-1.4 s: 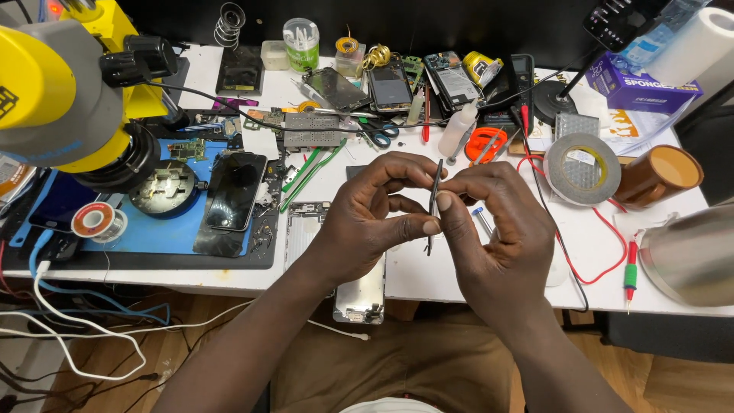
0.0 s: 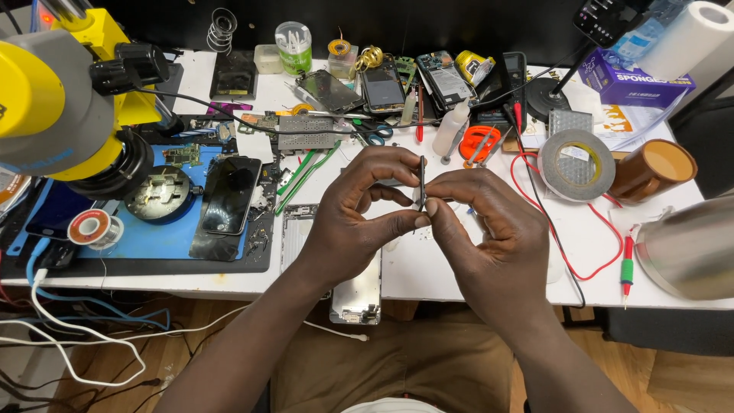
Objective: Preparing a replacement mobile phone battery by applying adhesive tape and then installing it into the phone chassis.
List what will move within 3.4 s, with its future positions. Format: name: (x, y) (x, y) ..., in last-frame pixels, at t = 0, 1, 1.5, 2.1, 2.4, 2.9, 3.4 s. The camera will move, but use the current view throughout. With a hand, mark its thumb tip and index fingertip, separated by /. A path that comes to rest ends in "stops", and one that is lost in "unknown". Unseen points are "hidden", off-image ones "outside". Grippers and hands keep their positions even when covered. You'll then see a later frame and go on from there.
black replacement phone battery: (422, 186) (355, 151) (395, 196) (401, 195) (405, 228) (421, 226) (375, 268)
translucent tape backing strip: hidden (476, 204) (484, 203) (497, 201) stops
left hand: (427, 218)/(415, 186) (326, 148)/(330, 118) (370, 162)/(390, 144) (397, 181)/(379, 152) (407, 222)/(409, 208) (323, 243)/(321, 235) (290, 211)/(298, 209)
right hand: (435, 199)/(428, 198) (515, 185)/(517, 191) (451, 207)/(449, 194) (424, 226)/(423, 207) (404, 239)/(411, 212) (419, 238)/(432, 203) (375, 271)/(364, 223)

